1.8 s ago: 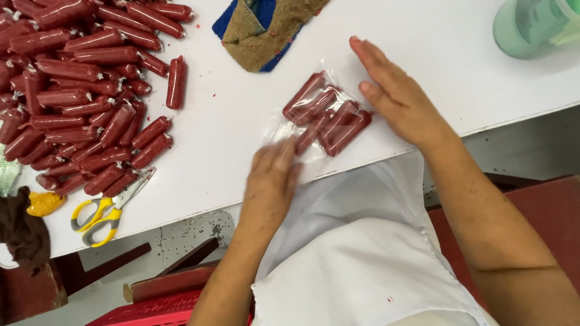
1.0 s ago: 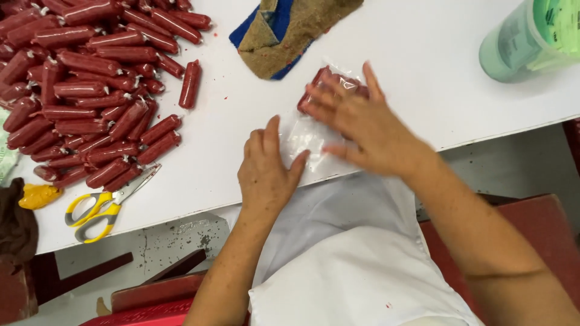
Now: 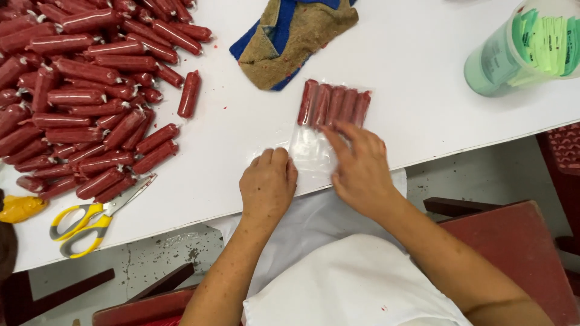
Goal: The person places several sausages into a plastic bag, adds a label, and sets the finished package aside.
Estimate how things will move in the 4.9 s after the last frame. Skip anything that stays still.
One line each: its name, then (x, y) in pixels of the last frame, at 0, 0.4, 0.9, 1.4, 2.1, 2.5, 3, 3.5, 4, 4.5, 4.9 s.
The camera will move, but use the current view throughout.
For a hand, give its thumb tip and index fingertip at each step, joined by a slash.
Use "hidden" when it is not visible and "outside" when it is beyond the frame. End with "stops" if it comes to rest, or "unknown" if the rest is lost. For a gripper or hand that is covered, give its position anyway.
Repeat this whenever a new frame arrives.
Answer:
clear plastic bag of sausages: (330, 118) (335, 120) (331, 117) (321, 128) (330, 127) stops
left hand: (288, 162)/(286, 158) (316, 127)/(312, 109) (308, 138)/(291, 103) (284, 142)/(244, 98) (256, 73)/(223, 36) (262, 22)/(252, 10) (213, 37)/(234, 29) (246, 32)/outside (269, 35)/outside (247, 49)/outside (255, 69)/(267, 28)
right hand: (339, 162)/(322, 130) (345, 169)/(342, 161) (350, 118)/(349, 97) (322, 155)/(327, 100) (349, 119)/(347, 99) (310, 69)/(301, 53) (254, 113)/(258, 103) (334, 42)/(302, 19) (303, 69)/(270, 47) outside (575, 38)/(572, 18)

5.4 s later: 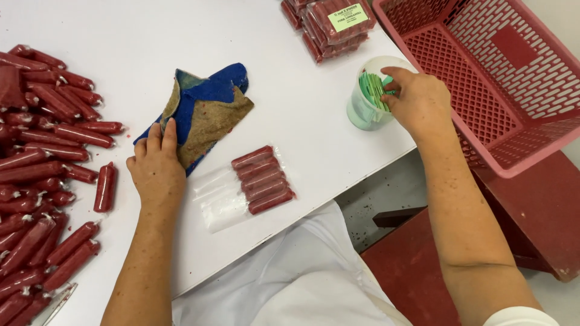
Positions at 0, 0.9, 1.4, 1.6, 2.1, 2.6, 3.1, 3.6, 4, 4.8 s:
light green paper label: hidden hidden hidden hidden (396, 84) (381, 92) (393, 122) (167, 211) (243, 184) (252, 176)
dark green paper label: hidden (412, 87) (397, 83) stops
bunch of light green labels: (374, 91) (374, 91) (374, 91) (381, 91) (394, 86) (378, 90) stops
left hand: (168, 149)/(170, 122) (166, 157)/(169, 124) (165, 160)/(170, 129) (165, 160)/(171, 130) (166, 160)/(171, 130) (164, 164)/(170, 132) (199, 167)/(177, 142) (166, 218)/(165, 215) (233, 184)/(230, 184) (214, 201)/(228, 174)
right hand: (388, 100)/(387, 74) (417, 72)/(449, 32) (397, 92)/(400, 57) (392, 100)/(390, 64) (406, 93)/(426, 41) (380, 103)/(390, 62) (366, 134)/(400, 75) (271, 231)/(263, 153) (272, 220)/(253, 148) (255, 140)/(234, 128)

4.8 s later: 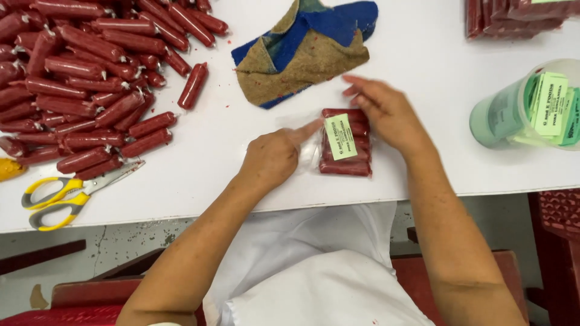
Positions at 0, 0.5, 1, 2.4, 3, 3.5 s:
clear plastic bag of sausages: (337, 143) (334, 147) (316, 168) (394, 87) outside outside
light green paper label: (340, 137) (347, 144) hidden (395, 103) outside outside
left hand: (292, 146)/(315, 124) (296, 190)/(296, 166) (293, 204)/(270, 133) (295, 140)/(291, 106) (295, 135)/(301, 120) (294, 134)/(300, 120)
right hand: (360, 99)/(346, 76) (309, 113)/(302, 107) (367, 151)/(361, 156) (420, 90)/(474, 30) outside (566, 4)/outside

